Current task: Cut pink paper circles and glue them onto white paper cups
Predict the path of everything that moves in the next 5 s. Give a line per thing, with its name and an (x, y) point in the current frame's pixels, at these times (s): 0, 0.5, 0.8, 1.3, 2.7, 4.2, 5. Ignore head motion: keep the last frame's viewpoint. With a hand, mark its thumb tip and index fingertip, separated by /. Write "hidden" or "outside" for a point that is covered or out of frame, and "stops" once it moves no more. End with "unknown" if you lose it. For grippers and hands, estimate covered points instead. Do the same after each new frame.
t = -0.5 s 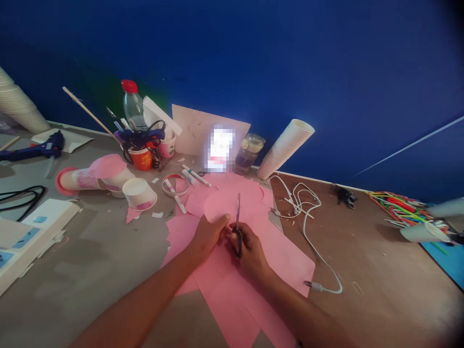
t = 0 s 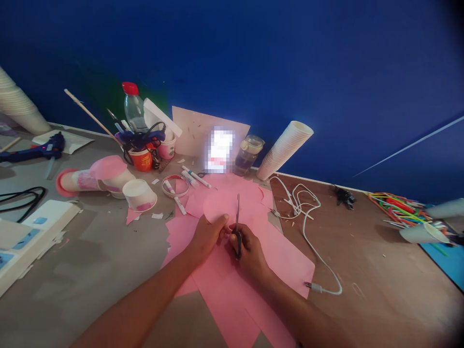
left hand: (228, 216)/(225, 231) (226, 214)/(222, 231) (225, 214)/(222, 230) (223, 213)/(221, 227) (218, 208)/(214, 216) (225, 213)/(219, 224) (226, 214)/(221, 228)

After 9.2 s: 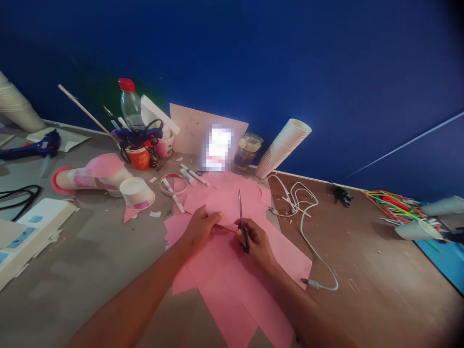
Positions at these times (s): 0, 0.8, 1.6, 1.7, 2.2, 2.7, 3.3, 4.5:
black-handled scissors: (241, 221) (244, 225) (241, 223) (241, 223) (245, 218) (251, 211) (243, 211) (242, 207)
pink paper circle: (222, 207) (221, 204) (223, 205) (223, 205) (220, 204) (219, 202) (222, 205) (235, 224)
left hand: (222, 215)/(217, 224) (217, 212)/(212, 221) (224, 212)/(219, 224) (225, 213)/(220, 225) (221, 211)/(217, 222) (219, 209)/(214, 218) (219, 212)/(215, 215) (211, 208)/(213, 203)
right hand: (235, 230)/(235, 225) (238, 231)/(236, 228) (235, 229)/(233, 227) (235, 228)/(233, 227) (239, 224)/(239, 222) (248, 222)/(253, 209) (255, 216)/(251, 205) (248, 218)/(248, 210)

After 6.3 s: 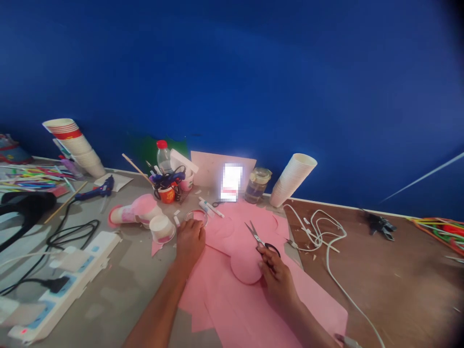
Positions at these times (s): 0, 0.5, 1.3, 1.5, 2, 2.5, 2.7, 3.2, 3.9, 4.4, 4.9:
pink paper circle: (246, 264) (246, 262) hidden hidden hidden hidden hidden (246, 285) stops
white glue stick: (204, 208) (204, 208) (204, 208) (204, 208) (202, 204) (202, 204) (201, 205) (228, 233) (241, 245) (248, 244) (248, 243)
white marker with pink band: (178, 224) (182, 234) stops
left hand: (202, 227)/(205, 227) (236, 261)/(241, 242) (241, 269)/(244, 270) (239, 269)/(243, 268) (239, 268)/(241, 273) (239, 264)/(241, 267) (239, 264)/(241, 270) (226, 236)/(224, 226) (243, 252)/(243, 245) (244, 253)/(241, 254) (243, 248)/(241, 257)
right hand: (260, 261)/(257, 249) (266, 252)/(264, 242) (201, 215)/(204, 209) (202, 213)/(206, 207) (205, 208)/(207, 206) (208, 212)/(207, 207) (207, 215)/(205, 208) (239, 240)/(228, 230) (250, 238)/(246, 236) (250, 238)/(244, 242) (250, 238)/(244, 241)

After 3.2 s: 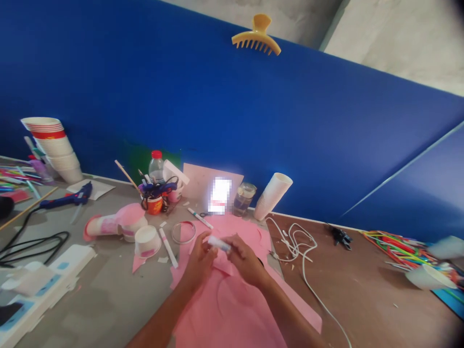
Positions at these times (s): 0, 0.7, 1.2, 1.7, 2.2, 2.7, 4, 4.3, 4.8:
white glue stick: (219, 244) (231, 256) (237, 254) (238, 253) (238, 253) (235, 250) (238, 252) (237, 254) (233, 260)
left hand: (217, 246)/(214, 238) (232, 263)/(232, 257) (233, 264)/(230, 266) (233, 258)/(230, 268) (233, 268)/(229, 265) (228, 261)/(229, 263) (231, 258)/(231, 276) (228, 255)/(232, 275) (233, 258)/(237, 274)
right hand: (229, 251)/(219, 241) (239, 248)/(235, 247) (239, 249)/(233, 254) (240, 248)/(233, 252) (242, 247)/(235, 251) (249, 245)/(239, 242) (247, 243)/(241, 247) (247, 244)/(240, 248) (242, 249)/(235, 255)

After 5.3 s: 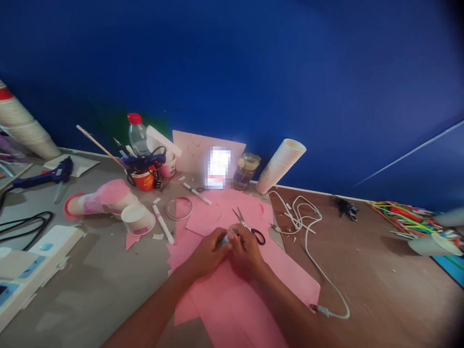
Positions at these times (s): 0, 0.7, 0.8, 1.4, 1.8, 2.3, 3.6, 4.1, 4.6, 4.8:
white glue stick: (227, 239) (235, 249) (235, 249) (221, 239) (222, 237) (220, 234) (224, 240) (225, 240) (222, 236) (218, 232)
left hand: (234, 241)/(232, 242) (242, 255)/(240, 257) (240, 255)/(241, 254) (228, 242)/(233, 237) (228, 242)/(232, 235) (222, 239)/(226, 232) (223, 239)/(227, 234) (228, 242)/(230, 239) (226, 236)/(227, 233) (220, 230)/(222, 228)
right hand: (231, 231)/(230, 238) (240, 221)/(235, 219) (236, 226)/(233, 220) (236, 238)/(230, 227) (227, 242)/(223, 231) (233, 238)/(224, 242) (235, 232)/(224, 264) (228, 253)/(230, 263) (223, 249)/(225, 258) (234, 237)/(221, 246)

